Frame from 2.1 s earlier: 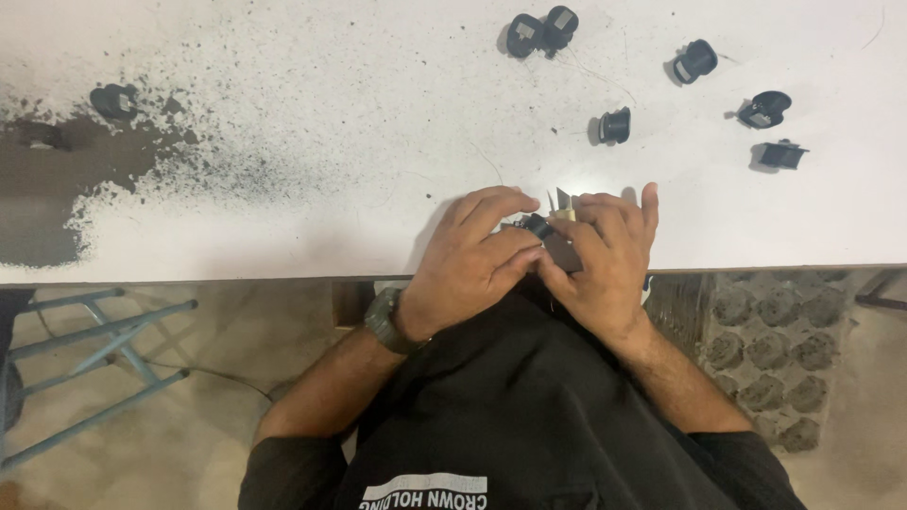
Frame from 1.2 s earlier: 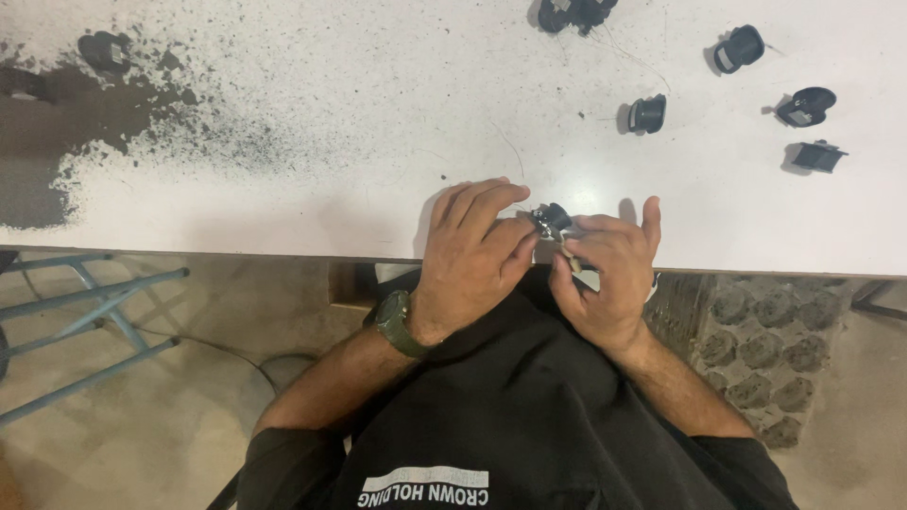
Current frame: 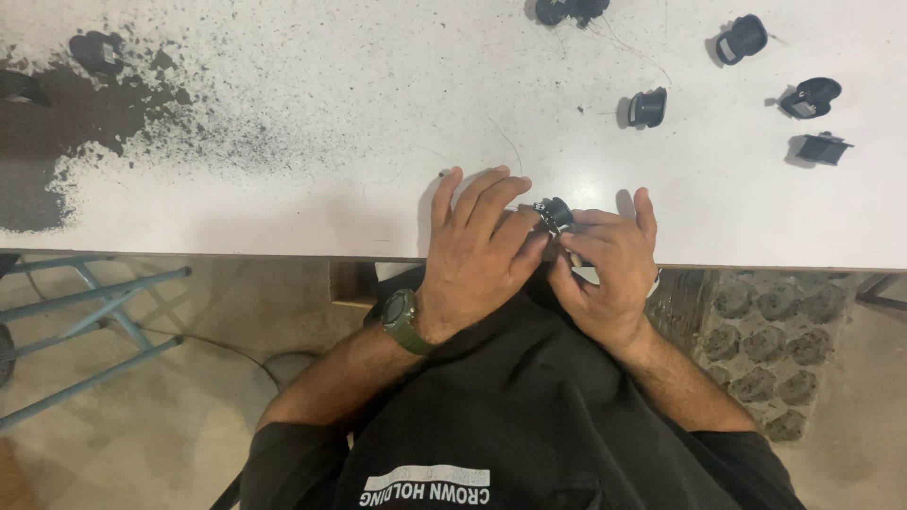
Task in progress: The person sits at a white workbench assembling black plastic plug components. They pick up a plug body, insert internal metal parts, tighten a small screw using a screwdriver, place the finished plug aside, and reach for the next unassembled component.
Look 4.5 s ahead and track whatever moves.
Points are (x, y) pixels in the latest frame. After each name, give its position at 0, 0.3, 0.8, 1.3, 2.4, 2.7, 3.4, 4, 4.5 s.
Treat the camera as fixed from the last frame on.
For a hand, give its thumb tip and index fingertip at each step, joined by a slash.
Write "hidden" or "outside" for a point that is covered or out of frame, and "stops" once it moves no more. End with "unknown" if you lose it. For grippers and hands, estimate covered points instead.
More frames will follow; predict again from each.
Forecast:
small blade tool with taped handle: (570, 255) (570, 256) (569, 252) (564, 258) (577, 237) (555, 256) stops
black plastic plug body: (553, 215) (553, 215) (556, 213) (553, 213) (539, 219) stops
left hand: (539, 238)/(532, 219) (534, 233)/(534, 223) (546, 229)/(539, 221) (536, 234)/(531, 220) (520, 234)/(515, 228) (515, 238)/(510, 229) (511, 244)/(505, 240) (514, 238)/(512, 232) (522, 231)/(515, 229)
right hand: (559, 245)/(569, 240) (561, 247)/(569, 239) (563, 246)/(571, 237) (561, 253)/(570, 253) (573, 254)/(573, 250) (549, 259)/(559, 256) (545, 260)/(553, 256) (545, 252)/(554, 246) (544, 253)/(552, 246)

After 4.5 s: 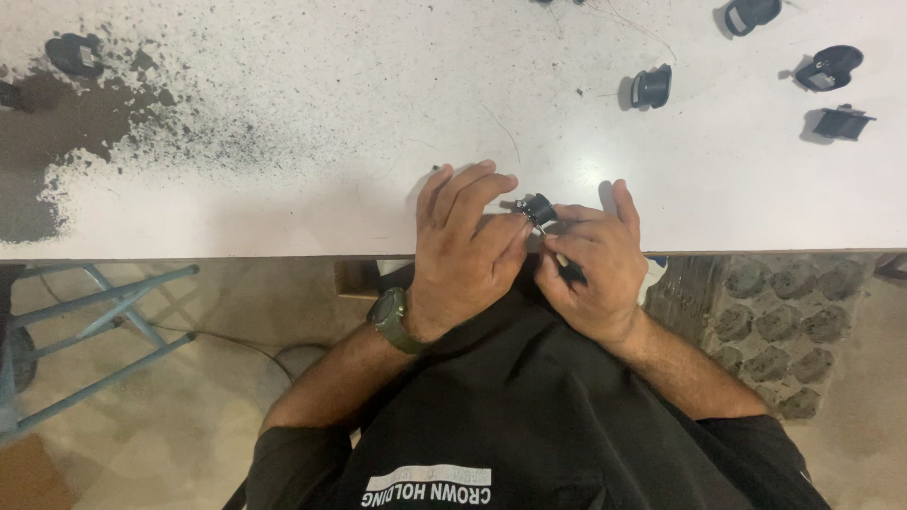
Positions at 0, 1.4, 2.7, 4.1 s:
small blade tool with taped handle: (556, 251) (593, 178) (565, 194) (558, 252)
left hand: (522, 227)/(515, 225) (480, 212)/(470, 192) (539, 245)/(531, 233) (523, 232)/(509, 230)
right hand: (547, 248)/(555, 241) (575, 223)/(579, 201) (539, 237)/(559, 213) (549, 250)/(559, 242)

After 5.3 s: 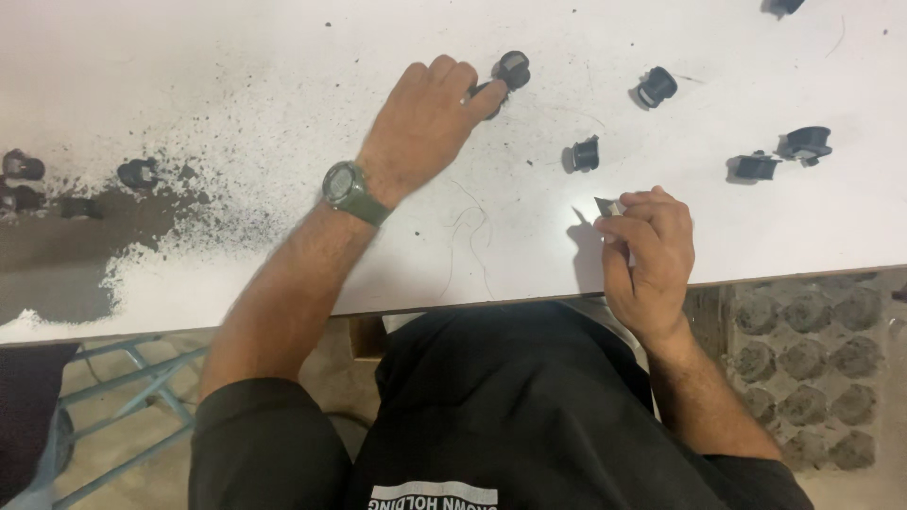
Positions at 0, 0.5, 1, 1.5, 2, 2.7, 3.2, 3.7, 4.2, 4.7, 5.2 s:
small blade tool with taped handle: (611, 208) (387, 287) (524, 220) (508, 225) (512, 226) (520, 279) (521, 269) (512, 270) (505, 262) (503, 262) (532, 216)
black plastic plug body: (485, 101) (431, 169) (471, 207) (491, 256) (490, 255) (496, 241) (501, 232) (497, 231) (491, 233) stops
left hand: (463, 106)/(494, 89) (426, 203)/(440, 115) (476, 232)/(459, 198) (469, 276)/(478, 240) (465, 281)/(466, 264) (482, 266)/(479, 249) (493, 252)/(490, 238) (480, 246)/(475, 243) (473, 247)/(474, 246) (470, 253)/(471, 246) (456, 236)/(454, 230)
right hand: (617, 240)/(602, 225) (415, 318)/(385, 318) (512, 274)/(512, 241) (492, 275)/(500, 238) (489, 278)/(503, 240) (512, 277)/(514, 267) (515, 268)/(520, 262) (513, 276)/(516, 273) (508, 266)/(506, 263) (506, 263)/(503, 263) (517, 259)/(517, 232)

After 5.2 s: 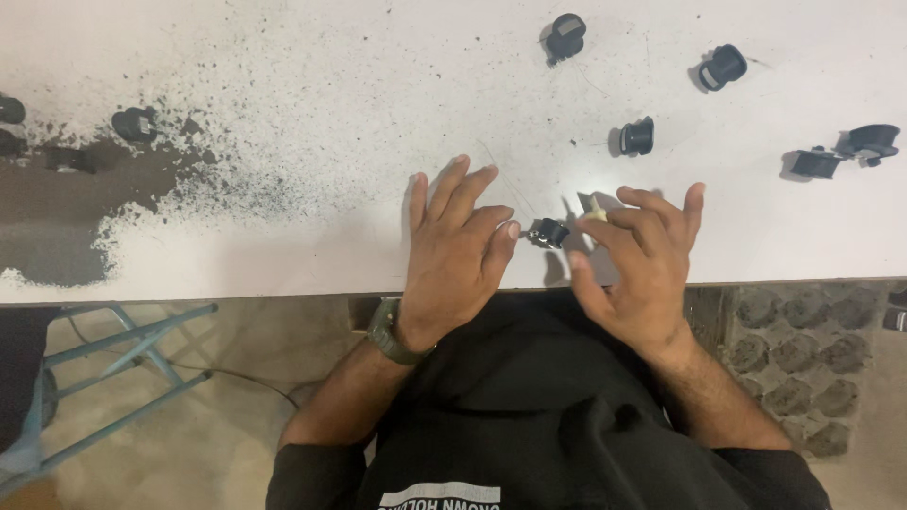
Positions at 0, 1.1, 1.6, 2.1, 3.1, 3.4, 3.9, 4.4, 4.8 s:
small blade tool with taped handle: (595, 213) (576, 227) (576, 230) (573, 233) (563, 280) (565, 288) (568, 281) (566, 284) (645, 231)
black plastic plug body: (548, 232) (553, 248) (547, 249) (546, 258) (548, 250) (553, 252) (558, 252) (558, 253) (649, 176)
left hand: (514, 229)/(509, 221) (542, 251)/(540, 241) (535, 250)/(536, 249) (537, 256)/(534, 251) (528, 261)/(524, 255) (525, 261)/(524, 253) (532, 263)/(534, 255) (530, 265)/(531, 260) (535, 210)/(540, 192)
right hand: (573, 256)/(578, 228) (544, 261)/(568, 241) (542, 265)/(571, 246) (541, 274)/(563, 246) (557, 281)/(567, 274) (558, 285)/(564, 280) (564, 285)/(567, 280) (561, 285)/(562, 279) (637, 239)/(645, 229)

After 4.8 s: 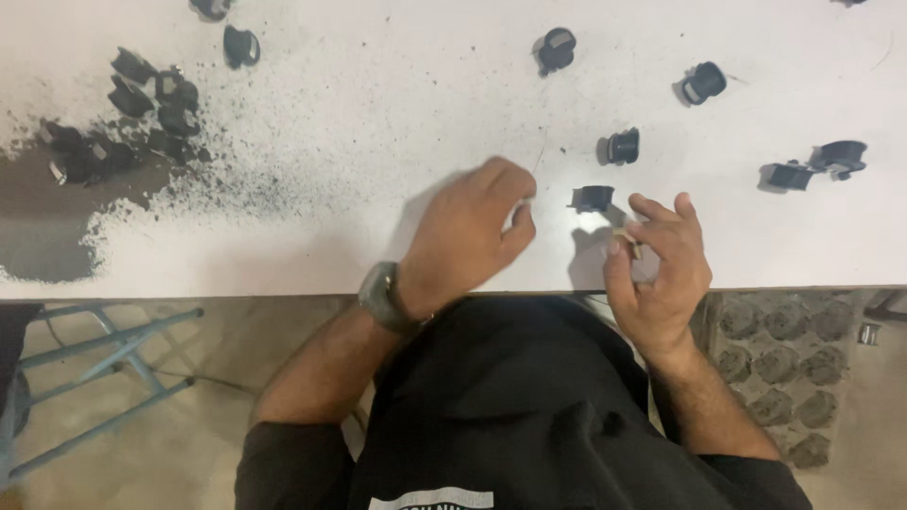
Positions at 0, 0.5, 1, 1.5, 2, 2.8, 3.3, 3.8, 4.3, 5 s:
small blade tool with taped handle: (624, 232) (630, 215) (604, 221) (596, 220) (592, 220) (623, 228) (586, 273) (586, 270) (584, 272) (573, 268)
black plastic plug body: (556, 48) (559, 74) (569, 243) (568, 237) (564, 237) (569, 234) (567, 231) (573, 231) (564, 232) (560, 233)
left hand: (519, 210)/(523, 192) (585, 80)/(583, 64) (577, 217)/(587, 204) (561, 265)/(570, 251) (550, 263)/(548, 248) (561, 263)/(556, 244) (554, 255)/(557, 238) (562, 260)/(566, 243) (552, 252)/(551, 243) (544, 251)/(547, 239)
right hand: (616, 240)/(624, 230) (623, 249)/(617, 231) (566, 263)/(592, 236) (564, 259)/(588, 233) (559, 255)/(586, 235) (598, 262)/(609, 242) (576, 266)/(588, 258) (578, 263)/(587, 260) (576, 265)/(584, 261) (570, 265)/(575, 264)

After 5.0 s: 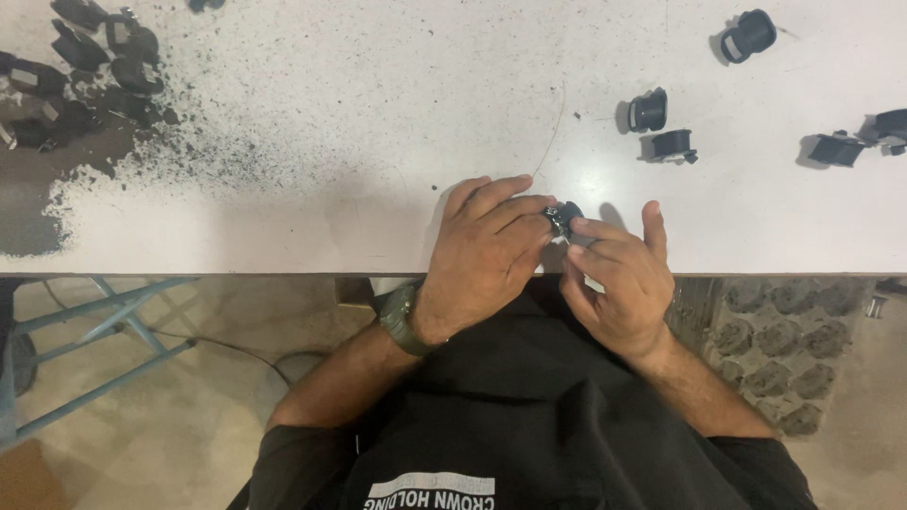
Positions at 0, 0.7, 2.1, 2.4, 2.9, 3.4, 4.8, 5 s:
small blade tool with taped handle: (575, 258) (600, 200) (600, 218) (601, 217) (593, 278) (588, 281) (422, 182) (373, 337)
black plastic plug body: (563, 218) (570, 222) (576, 247) (571, 243) (577, 245) (576, 247) hidden hidden
pile of black plastic plug bodies: (82, 82) (82, 82) (82, 82) (82, 82) (82, 82) (82, 82) (66, 72) (99, 53)
left hand: (543, 240)/(547, 227) (556, 244)/(557, 209) (566, 259)/(567, 247) (548, 254)/(542, 247) (559, 264)/(554, 255) (557, 263)/(552, 254) outside outside
right hand: (572, 253)/(578, 255) (569, 251)/(589, 213) (566, 262)/(587, 236) (566, 262)/(586, 239) (584, 280)/(602, 277) (575, 279)/(590, 279) (436, 198)/(431, 179) (380, 348)/(385, 336)

